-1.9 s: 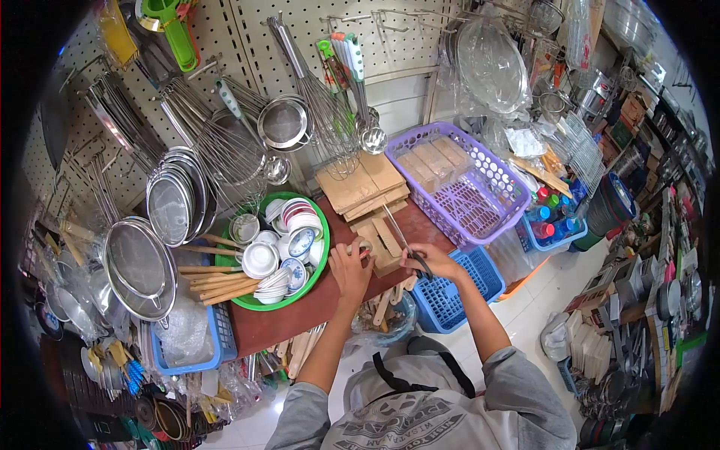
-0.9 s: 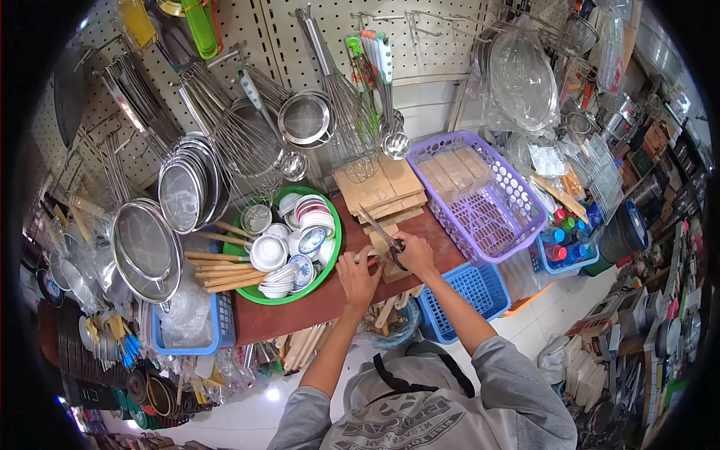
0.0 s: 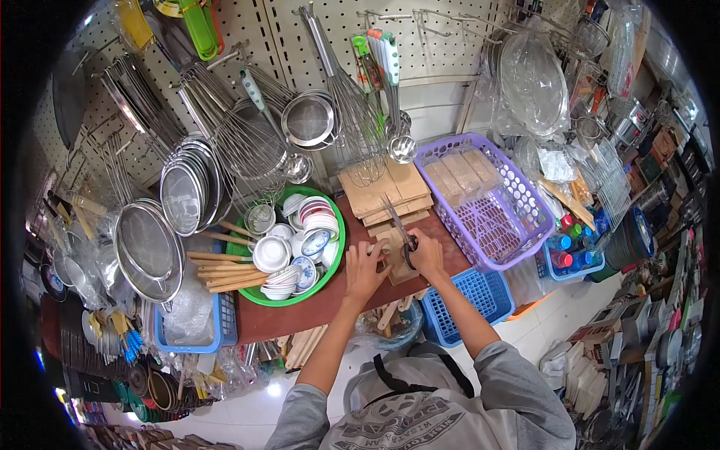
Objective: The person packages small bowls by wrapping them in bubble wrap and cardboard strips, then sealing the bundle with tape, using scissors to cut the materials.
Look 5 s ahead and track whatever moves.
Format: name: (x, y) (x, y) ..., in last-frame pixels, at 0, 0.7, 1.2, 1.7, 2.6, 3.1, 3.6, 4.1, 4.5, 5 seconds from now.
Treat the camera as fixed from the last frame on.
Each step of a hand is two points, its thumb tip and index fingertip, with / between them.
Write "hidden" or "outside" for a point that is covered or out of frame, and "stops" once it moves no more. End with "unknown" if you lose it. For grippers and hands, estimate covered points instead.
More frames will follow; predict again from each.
black-handled scissors: (403, 232) (409, 229) (408, 230) (403, 235) (404, 233) (409, 235) (432, 282) (416, 287) (410, 287) (409, 283)
right hand: (408, 247)/(410, 238) (415, 243)/(413, 233) (411, 247)/(414, 234) (411, 247)/(410, 235) (407, 249)/(412, 238) (414, 249)/(418, 241) (425, 281)/(433, 294) (408, 288)/(415, 303) (400, 284)/(408, 298) (399, 285)/(407, 297)

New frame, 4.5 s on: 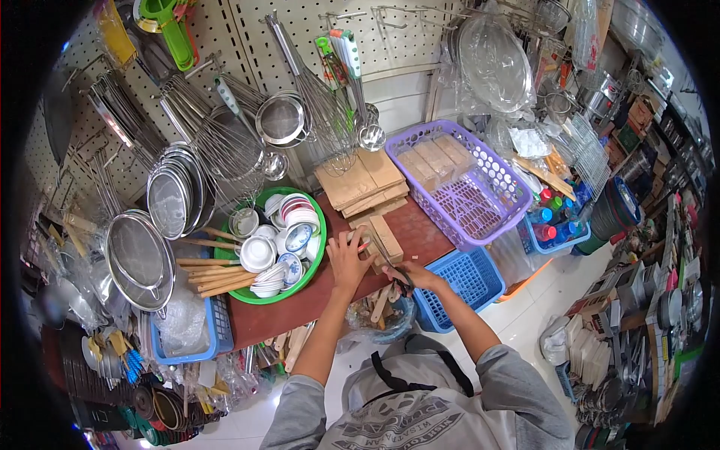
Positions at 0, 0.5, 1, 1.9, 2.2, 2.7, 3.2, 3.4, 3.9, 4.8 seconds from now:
black-handled scissors: (394, 270) (394, 266) (395, 267) (412, 242) (417, 232) (415, 225) (419, 217) (425, 227) (414, 235) (405, 218)
roll of clear tape: (361, 241) (361, 242) (362, 245) (356, 254) (354, 251) (342, 254) stops
left hand: (373, 255)/(364, 228) (374, 256)/(363, 230) (375, 256)/(363, 231) (376, 256)/(357, 246) (375, 254)/(356, 241) (377, 240)/(368, 231) (382, 242)/(379, 240) (382, 244)/(379, 242) (387, 246)/(381, 239) (389, 249)/(383, 242)
right hand: (383, 268)/(393, 282) (382, 269)/(392, 281) (383, 269)/(394, 281) (407, 232)/(410, 261) (411, 222)/(412, 251) (410, 216)/(416, 243) (403, 226)/(408, 241) (407, 243)/(419, 246) (408, 256)/(414, 240) (388, 232)/(397, 247)

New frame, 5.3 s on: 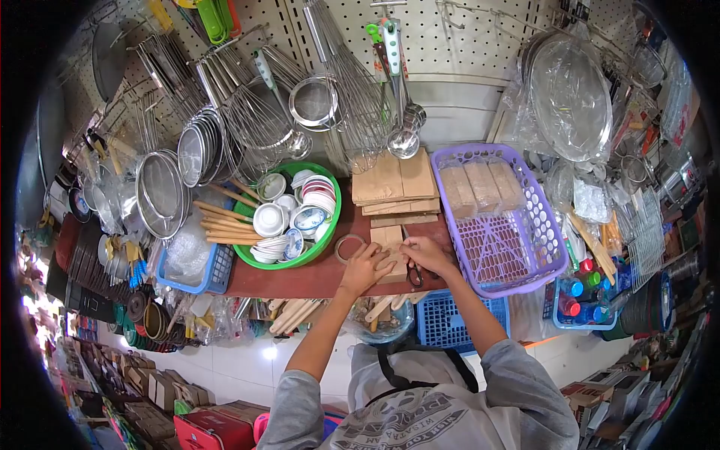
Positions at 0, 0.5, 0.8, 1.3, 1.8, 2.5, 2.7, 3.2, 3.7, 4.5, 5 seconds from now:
left hand: (391, 265)/(389, 253) (383, 264)/(387, 252) (383, 265)/(387, 251) (384, 265)/(387, 251) (385, 266)/(387, 249) (383, 266)/(370, 240) (385, 266)/(371, 240) (382, 262)/(368, 235) (382, 262)/(369, 236) (368, 264)/(363, 249) (279, 290)/(277, 279)
right hand: (400, 248)/(399, 256) (391, 264)/(395, 264) (391, 264)/(396, 262) (392, 267)/(399, 265) (393, 267)/(404, 260) (393, 266)/(405, 254) (393, 266)/(405, 254) (392, 262)/(401, 250) (392, 262)/(401, 249) (404, 255)/(408, 242) (313, 276)/(301, 267)

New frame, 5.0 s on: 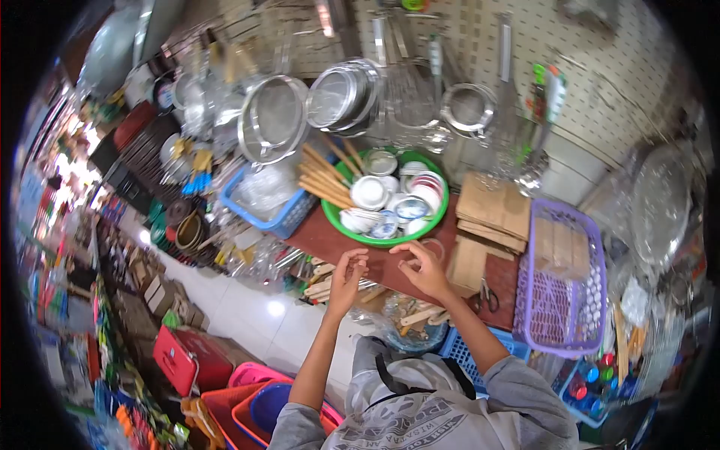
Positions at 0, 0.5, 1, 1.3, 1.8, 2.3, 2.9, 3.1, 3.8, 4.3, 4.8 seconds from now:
bubble wrap sheet: (267, 191) (267, 191) (267, 191) (265, 187) (261, 186) (261, 188) (252, 195) (257, 200) (291, 215) (344, 245) (412, 257)
left hand: (364, 263)/(366, 252) (267, 238)/(267, 229) (247, 207)/(246, 199) (253, 205)/(247, 188) (246, 198)/(242, 193) (230, 193)/(232, 196) (208, 184)/(213, 184) (214, 190)/(216, 188) (254, 232)/(279, 244) (324, 252)/(309, 230) (400, 264)/(400, 231)
right hand: (403, 264)/(395, 251) (296, 234)/(285, 223) (269, 205)/(264, 184) (272, 200)/(269, 187) (260, 192)/(264, 180) (266, 196)/(275, 180) (257, 199)/(265, 182) (261, 205)/(262, 197) (304, 220)/(302, 221) (380, 264)/(382, 249) (456, 281)/(451, 272)

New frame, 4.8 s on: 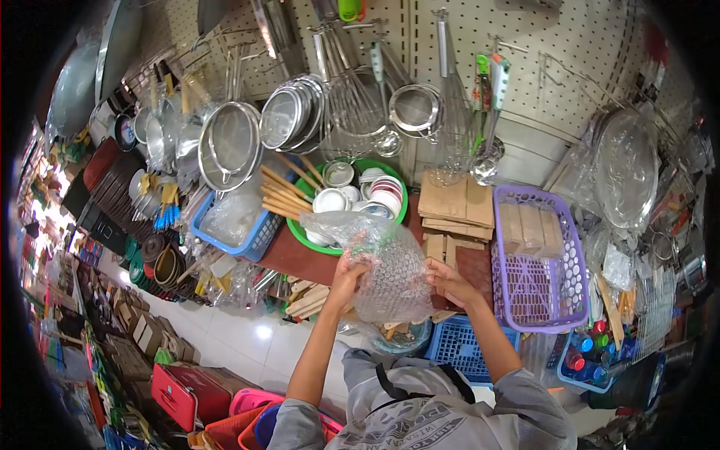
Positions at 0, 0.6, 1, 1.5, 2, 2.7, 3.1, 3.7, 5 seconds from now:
small cardboard box: (440, 254) (440, 254) (440, 254) (434, 262) (433, 261) (433, 266) (430, 272) (456, 260) (433, 289)
bubble wrap sheet: (380, 261) (404, 258) (411, 255) (410, 256) (416, 263) (408, 263) (405, 265) (422, 266) (437, 247)
left hand: (368, 270)/(363, 238) (394, 246)/(406, 242) (407, 246)/(417, 240) (407, 251)/(416, 242) (422, 255)/(421, 254) (420, 283)/(415, 270) (417, 290)/(412, 277) (411, 284)/(409, 272) (420, 258)/(414, 249)
right hand: (425, 278)/(419, 270) (463, 263)/(461, 261) (452, 268)/(457, 263) (438, 273)/(451, 264) (432, 274)/(450, 261) (430, 284)/(451, 261) (425, 294)/(449, 265) (452, 279)/(478, 254) (442, 301)/(437, 265)

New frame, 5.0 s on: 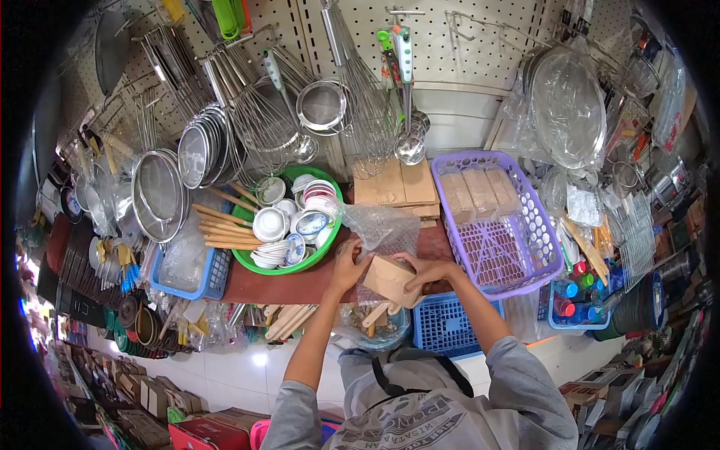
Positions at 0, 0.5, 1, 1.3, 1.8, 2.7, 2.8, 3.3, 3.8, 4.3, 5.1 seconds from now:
small cardboard box: (393, 280) (392, 283) (386, 284) (389, 284) (386, 284) (387, 281) (387, 280) (384, 280) (382, 291) (384, 288) (375, 272)
bubble wrap sheet: (382, 238) (375, 249) (374, 250) (375, 251) (374, 252) (375, 249) (374, 249) (374, 243) (377, 249) (378, 244) (372, 281)
left hand: (370, 253)/(362, 246) (360, 298)/(358, 284) (358, 301)/(356, 284) (358, 301)/(358, 284) (356, 302)/(355, 285) (369, 303)/(368, 267) (367, 301)/(370, 266) (365, 302)/(367, 265) (364, 316)/(366, 273) (369, 313)/(369, 269) (355, 289)/(350, 277)
right hand: (404, 291)/(390, 255) (408, 291)/(389, 261) (403, 288)/(377, 267) (406, 287)/(378, 268) (402, 288)/(374, 270) (402, 284)/(384, 266) (402, 283)/(385, 264) (394, 241)/(403, 229) (390, 241)/(388, 234) (393, 236)/(388, 230) (401, 294)/(396, 286)

